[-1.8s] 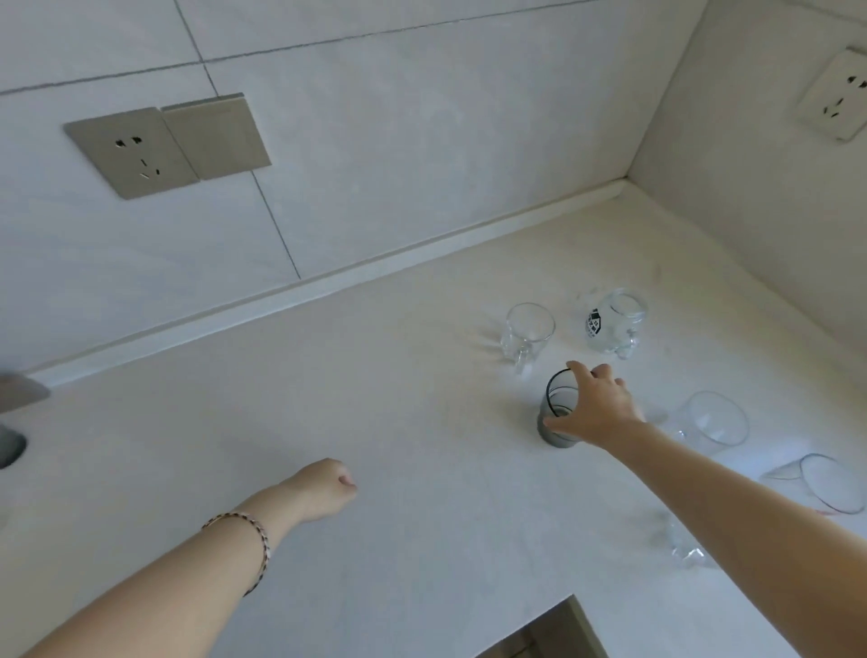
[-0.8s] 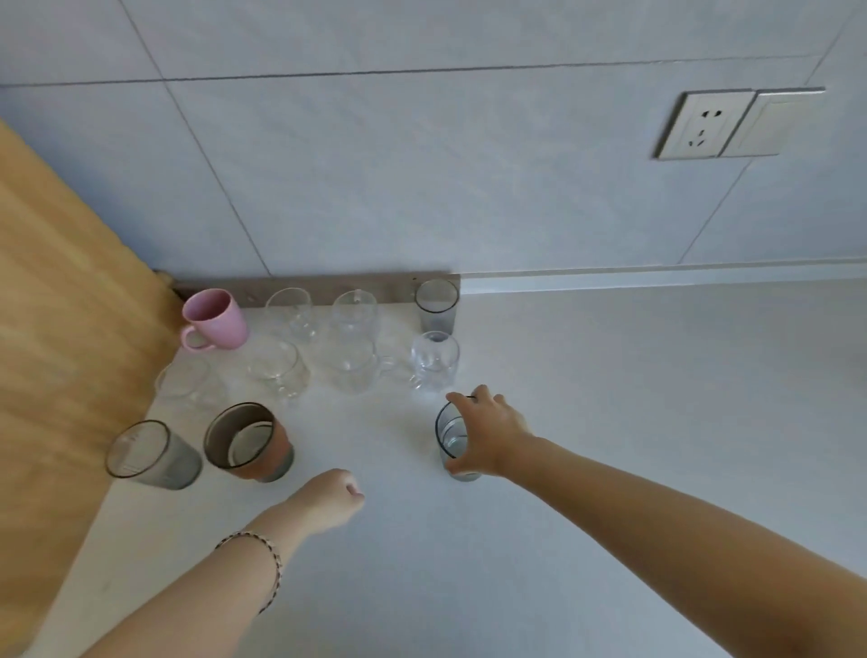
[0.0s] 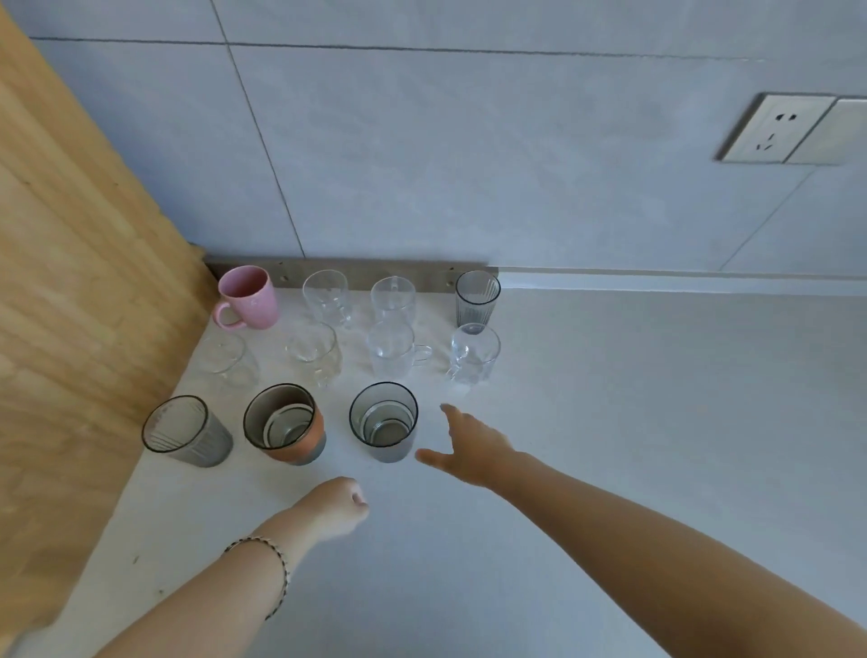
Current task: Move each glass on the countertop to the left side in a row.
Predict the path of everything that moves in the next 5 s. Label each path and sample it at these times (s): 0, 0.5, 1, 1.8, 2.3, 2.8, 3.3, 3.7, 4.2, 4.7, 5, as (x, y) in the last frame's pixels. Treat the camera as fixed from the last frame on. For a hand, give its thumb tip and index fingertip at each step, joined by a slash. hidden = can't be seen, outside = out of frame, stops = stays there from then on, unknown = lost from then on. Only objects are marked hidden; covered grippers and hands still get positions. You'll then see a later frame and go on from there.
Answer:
clear faceted glass mug: hidden hidden hidden outside (818, 503) (499, 443) (490, 427) stops
left hand: (356, 504)/(355, 503) (632, 493)/(636, 502) outside outside (653, 518)/(666, 533) (397, 514)/(399, 518) (405, 515)/(409, 515) (576, 496)/(590, 500) (849, 487)/(860, 497) (845, 459)/outside (791, 461)/(806, 470)
right hand: (418, 453)/(443, 405) (789, 543)/(785, 529) outside outside (828, 538)/(803, 455) (503, 468)/(493, 402) (517, 468)/(526, 404) (707, 526)/(697, 507) outside outside outside

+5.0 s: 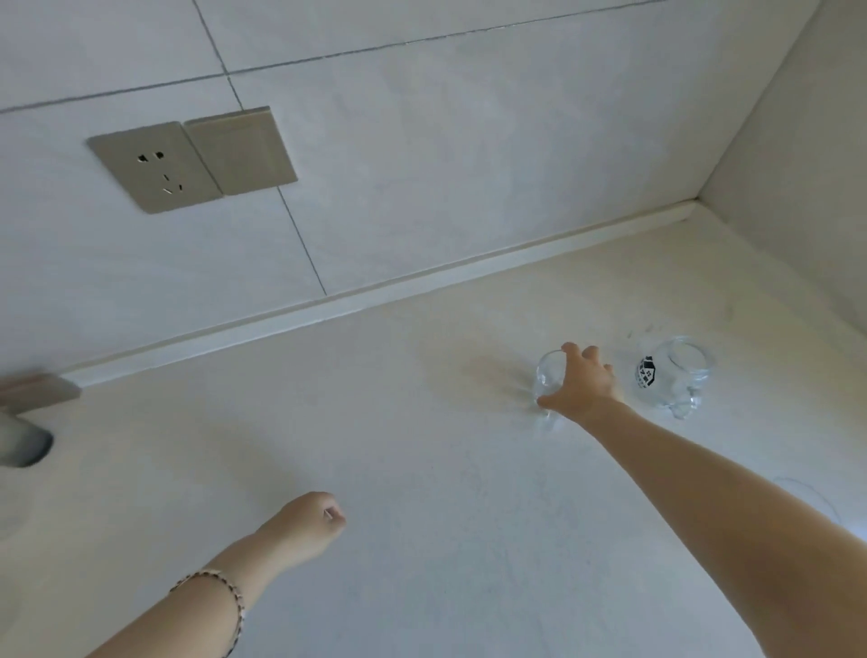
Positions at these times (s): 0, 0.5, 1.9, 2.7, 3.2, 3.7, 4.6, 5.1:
clear glass mug: (551, 380) (316, 502) outside outside stops
glass with red lettering: outside outside outside outside outside outside outside (603, 647)
left hand: (337, 516)/(340, 528) outside outside outside outside (423, 656)/outside (534, 583)/(543, 604) outside
right hand: (540, 399)/(563, 351) (289, 555)/(296, 465) outside outside outside outside outside outside/(571, 615)

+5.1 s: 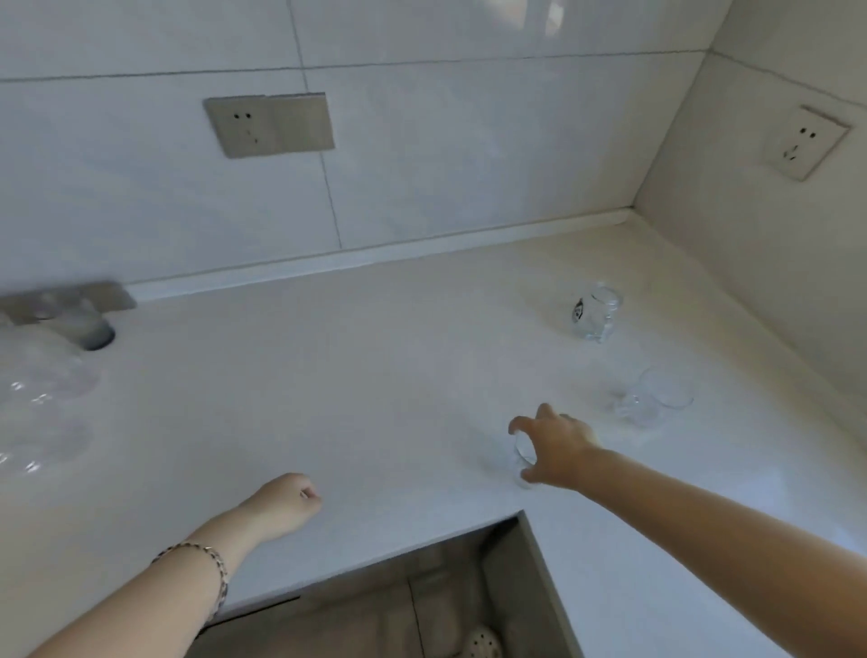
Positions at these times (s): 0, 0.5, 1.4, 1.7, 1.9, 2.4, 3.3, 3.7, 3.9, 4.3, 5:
glass with red lettering: (526, 450) (125, 507) outside outside stops
wide clear glass mug: (656, 397) (656, 397) (656, 397) (656, 397) (656, 397) (656, 397) (656, 397) (656, 397) (641, 401) (621, 400) (258, 430)
left hand: (312, 499)/(317, 508) outside outside outside outside outside (476, 414)/(474, 417) (499, 389)/(501, 390) (505, 387)/(508, 391) (476, 400)/(482, 406) (87, 512)/(86, 522)
right hand: (518, 470)/(505, 425) (100, 553)/(99, 474) outside outside outside (169, 601)/(210, 568) (645, 503)/(657, 491) (666, 419)/(697, 371) (645, 407)/(660, 357) (618, 406)/(638, 365) (230, 460)/(254, 395)

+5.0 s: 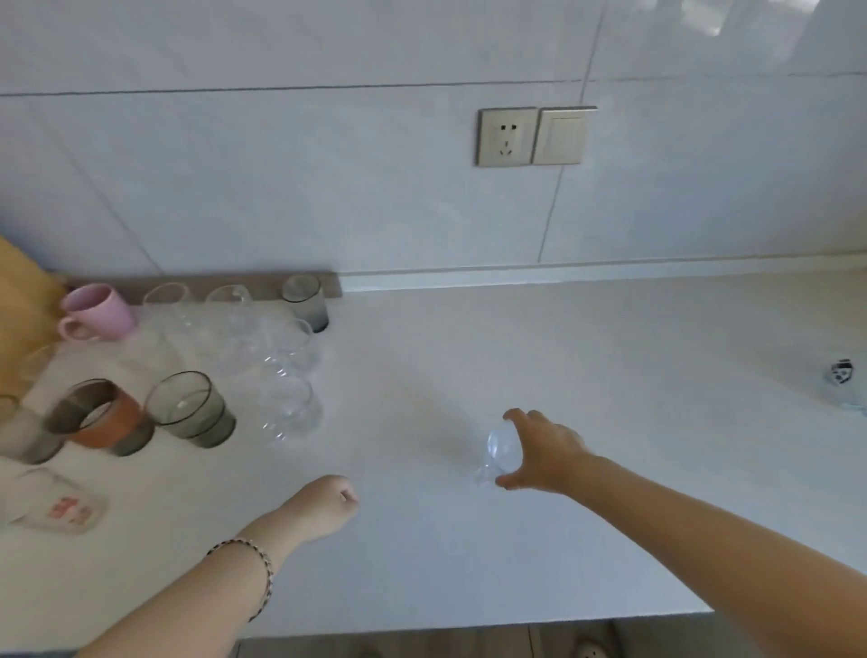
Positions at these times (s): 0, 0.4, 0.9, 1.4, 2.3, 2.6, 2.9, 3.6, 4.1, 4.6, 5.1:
wide clear glass mug: (503, 450) (252, 483) (158, 485) stops
glass jar mug with black logo: (848, 380) (848, 380) (848, 380) (848, 380) (848, 380) (857, 376) (852, 379) (601, 429) (294, 495) (261, 489) (262, 493)
left hand: (349, 498)/(352, 509) (155, 548)/(157, 556) (103, 578)/(109, 588) (258, 504)/(251, 505) (662, 410)/(668, 416) (656, 397)/(660, 404) (631, 410)/(638, 415) (446, 477)/(450, 484) (158, 559)/(132, 566) (117, 559)/(106, 564) (39, 412)/(40, 420)
right hand: (491, 480)/(501, 414) (225, 517)/(255, 442) (118, 514)/(177, 450) (403, 469)/(411, 464) (850, 389)/outside (835, 369)/outside (832, 378)/outside (587, 441)/(594, 382) (281, 516)/(303, 440) (252, 510)/(274, 447) (195, 389)/(216, 370)

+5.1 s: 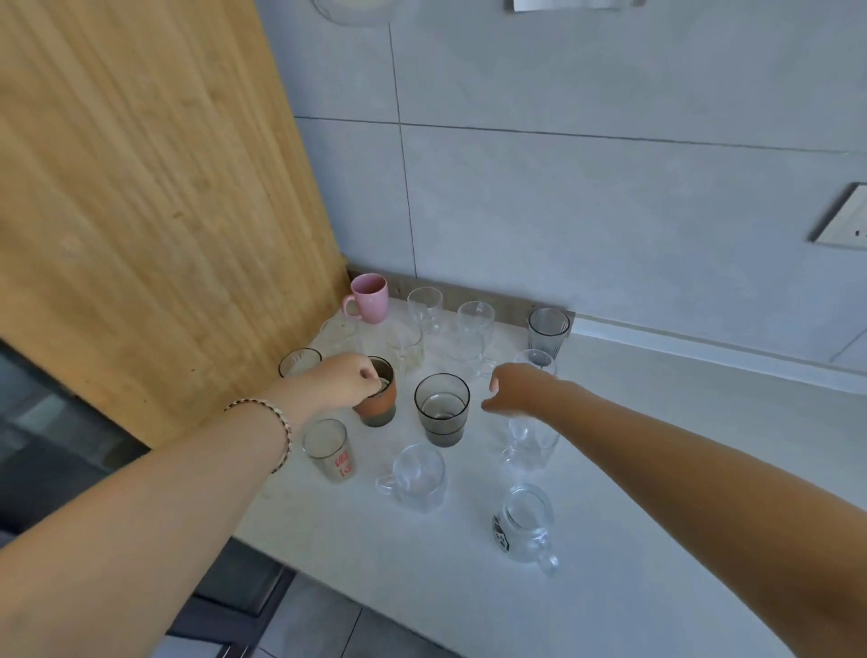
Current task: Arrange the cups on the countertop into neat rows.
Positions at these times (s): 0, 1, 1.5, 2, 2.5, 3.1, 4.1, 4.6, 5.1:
left hand: (375, 381)/(375, 388) (363, 299)/(369, 261) (383, 301)/(379, 272) (385, 300)/(379, 271) (389, 296)/(375, 264) (469, 318)/(505, 322) (475, 330)/(493, 301) (477, 327)/(485, 293) (374, 312)/(383, 302)
right hand: (486, 400)/(495, 386) (415, 299)/(433, 278) (402, 310)/(439, 291) (404, 313)/(434, 287) (403, 303)/(443, 285) (529, 342)/(559, 309) (522, 336)/(559, 314) (511, 329)/(545, 302) (458, 322)/(495, 303)

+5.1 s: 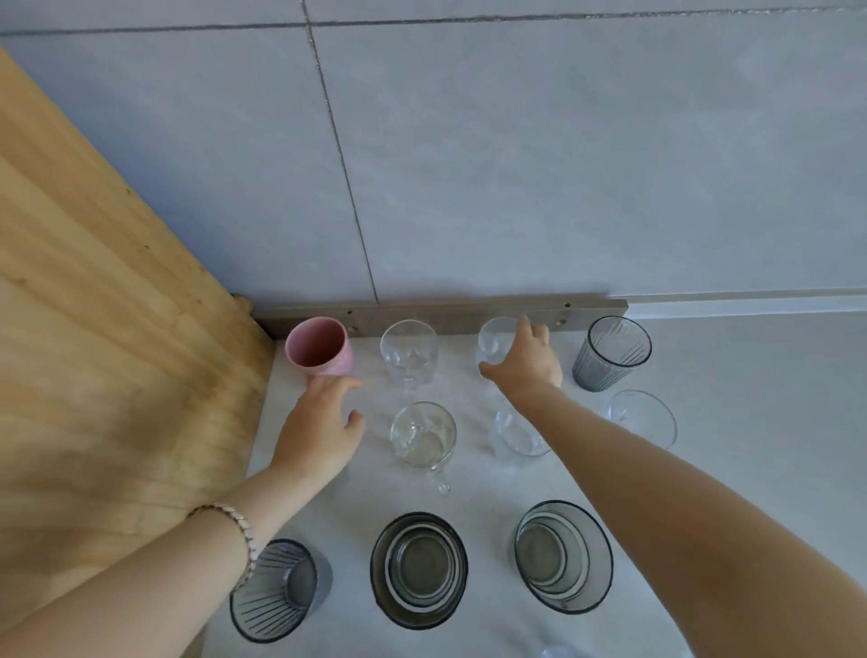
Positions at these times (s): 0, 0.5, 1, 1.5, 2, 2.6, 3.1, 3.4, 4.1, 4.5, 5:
round clear glass cup: (306, 454) (310, 456) (311, 469) (298, 473) (305, 452) (311, 451) (307, 459) stops
yellowish clear glass cup: (423, 436) (423, 436) (417, 453) (415, 461) (405, 447) stops
clear glass cup with handle: (522, 430) (522, 430) (522, 430) (522, 430) (522, 430) (522, 430) (522, 430) (531, 423) (536, 438) (537, 441) (539, 472)
clear fluted glass mug: (639, 421) (639, 421) (639, 421) (639, 421) (639, 421) (639, 421) (639, 421) (626, 423) (628, 439) (631, 444) (664, 487)
left hand: (355, 409)/(358, 379) (343, 476)/(304, 409) (310, 509)/(325, 419) (340, 475)/(288, 435) (345, 440)/(296, 414) (348, 441)/(297, 410) (546, 447)/(504, 387) (559, 445)/(517, 385) (560, 460)/(511, 402) (559, 463)/(509, 403) (373, 548)/(348, 477)
right hand: (480, 366)/(522, 317) (394, 437)/(411, 364) (410, 494)/(412, 413) (403, 503)/(423, 418) (389, 481)/(421, 405) (388, 487)/(438, 400) (624, 434)/(666, 392) (600, 438)/(631, 385) (602, 457)/(630, 389) (603, 462)/(634, 393) (454, 602)/(455, 494)

